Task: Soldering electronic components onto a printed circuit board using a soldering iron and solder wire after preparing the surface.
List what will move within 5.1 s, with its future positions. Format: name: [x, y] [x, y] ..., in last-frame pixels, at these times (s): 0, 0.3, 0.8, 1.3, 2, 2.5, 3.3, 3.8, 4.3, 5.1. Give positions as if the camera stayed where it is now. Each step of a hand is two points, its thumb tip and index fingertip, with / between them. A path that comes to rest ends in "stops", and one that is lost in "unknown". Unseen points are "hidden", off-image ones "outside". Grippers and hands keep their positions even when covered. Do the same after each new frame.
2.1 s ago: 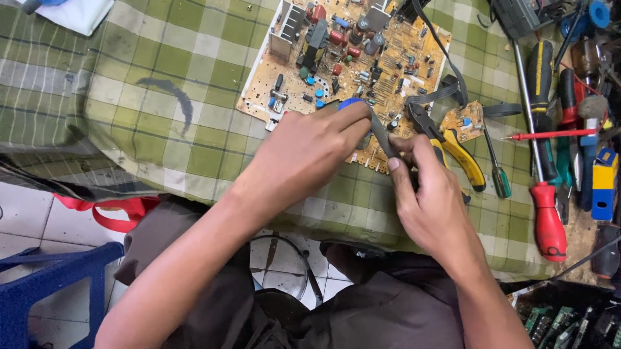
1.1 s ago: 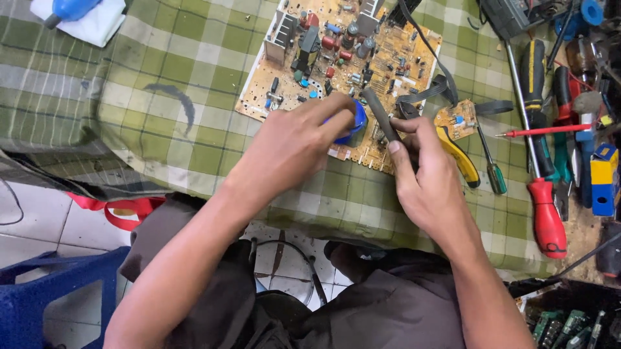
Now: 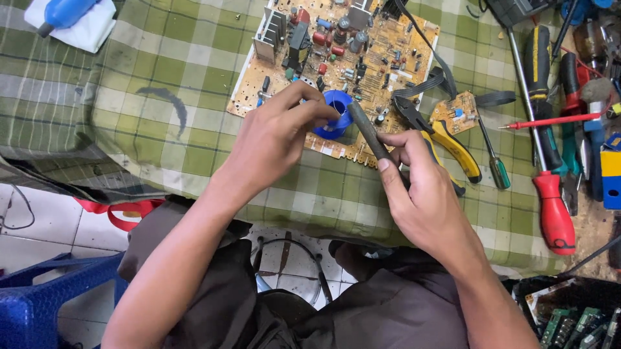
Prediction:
flat gray metal file: [377, 147] [379, 147] [380, 147] [373, 152] [369, 152] [373, 139] [360, 142] [362, 129] [362, 114] [367, 127]
left hand: [312, 117]/[332, 111] [328, 123]/[336, 115] [313, 128]/[336, 118] [315, 129]/[335, 120] [319, 128]/[330, 128] [319, 132]/[336, 123] [318, 125]/[326, 126] [315, 128]/[330, 123] stops
right hand: [384, 163]/[383, 145] [385, 162]/[383, 144] [386, 163]/[386, 145] [380, 167]/[379, 150] [374, 164]/[373, 154] [378, 147]/[376, 138] [365, 151]/[364, 143] [367, 139]/[368, 128] [365, 123]/[367, 115] [372, 136]/[372, 127]

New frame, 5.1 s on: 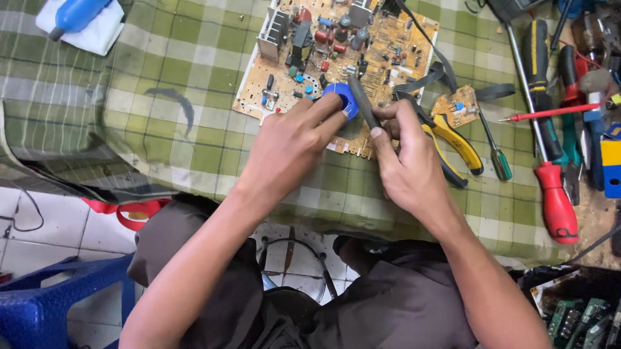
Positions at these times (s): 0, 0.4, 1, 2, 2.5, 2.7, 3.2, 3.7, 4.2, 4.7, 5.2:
flat gray metal file: [371, 120] [361, 122] [394, 117] [378, 119] [369, 127] [366, 131] [373, 125] [388, 131] [385, 115] [385, 143] [370, 145]
blue solder wire spool: [341, 102] [338, 99] [333, 104] [326, 105] stops
short thin black wire: hidden hidden hidden [351, 150] [348, 156] [348, 162] [352, 158] [347, 156] [351, 156] [341, 148] [315, 140]
left hand: [322, 122]/[338, 116] [318, 119]/[334, 117] [338, 129]/[347, 126] [337, 146]/[346, 140] [345, 158]/[338, 152] [345, 163]/[334, 157] [332, 146]/[338, 154] [340, 151]/[336, 153] [339, 155]/[344, 147] [342, 154]/[352, 141] [337, 140]/[349, 129]
right hand: [376, 129]/[375, 120] [367, 133]/[366, 127] [397, 128]/[399, 112] [363, 147]/[366, 146] [357, 156]/[361, 156] [355, 163]/[361, 164] [362, 162]/[366, 163] [360, 156]/[362, 149] [362, 155]/[366, 157] [386, 161]/[394, 118] [370, 164]/[378, 130]

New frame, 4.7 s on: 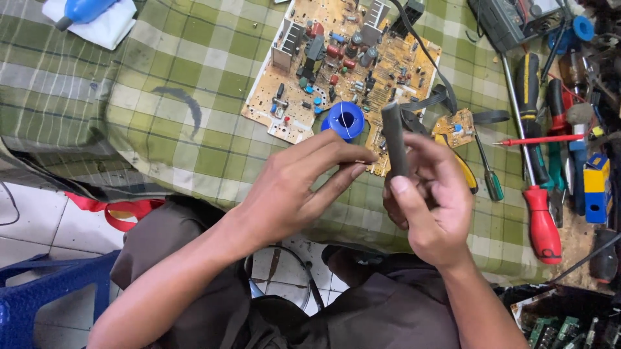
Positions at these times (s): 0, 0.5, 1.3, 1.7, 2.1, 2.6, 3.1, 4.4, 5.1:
flat gray metal file: [398, 160] [382, 161] [382, 160] [381, 156] [386, 157] [390, 158] [398, 147] [388, 171] [407, 155]
short thin black wire: [359, 163] [333, 154] [337, 155] [328, 143] [327, 148] [326, 154] [331, 168] [354, 168] [339, 156]
left hand: [361, 169]/[369, 158] [356, 155]/[367, 145] [360, 157]/[368, 147] [347, 145]/[356, 132] [353, 153]/[361, 137] [353, 155]/[362, 145] [358, 171]/[364, 164] [353, 169]/[342, 165] [359, 168]/[355, 160]
right hand: [398, 178]/[407, 137] [382, 179]/[390, 146] [380, 176]/[395, 143] [380, 174]/[398, 144] [383, 174]/[401, 142] [389, 176]/[404, 144] [395, 166]/[410, 137] [364, 175]/[369, 173] [388, 170]/[388, 159]

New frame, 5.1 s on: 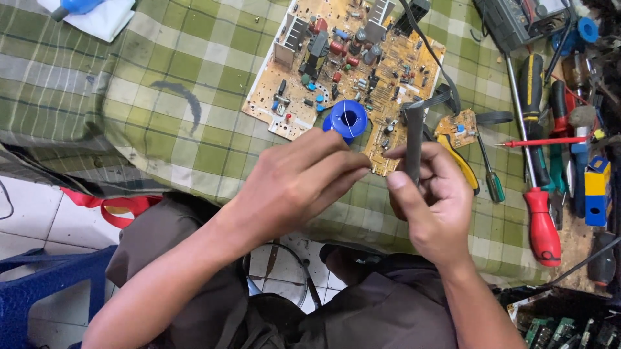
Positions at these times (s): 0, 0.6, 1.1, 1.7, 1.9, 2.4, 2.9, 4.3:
flat gray metal file: [413, 157] [374, 165] [425, 128] [447, 128] [455, 133] stops
short thin black wire: [344, 157] [328, 144] [339, 157] [355, 151] [362, 159] [366, 171] hidden hidden
left hand: [365, 170]/[361, 161] [344, 149]/[354, 138] [357, 163]/[367, 151] [349, 153]/[347, 164] [358, 161]/[352, 174] [359, 178]/[347, 174] [334, 142]/[327, 136] [340, 151]/[343, 145]
right hand: [393, 172]/[393, 161] [376, 181]/[378, 167] [419, 147]/[427, 134] [428, 141]/[442, 112] [376, 171]/[386, 142] [372, 167]/[373, 180] [370, 150]/[374, 135] [407, 135]/[400, 134]

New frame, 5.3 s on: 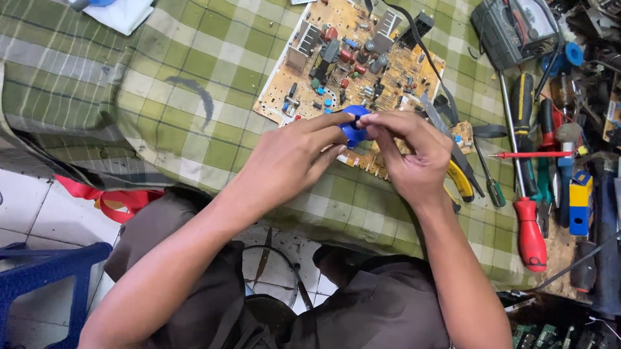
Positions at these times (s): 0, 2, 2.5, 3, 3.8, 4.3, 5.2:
orange-handled soldering iron: hidden hidden hidden [574, 164] [488, 181] stops
left hand: [342, 149]/[344, 151] [340, 132]/[344, 127] [341, 132]/[348, 127] [349, 134]/[346, 130] [355, 135]/[353, 133] stops

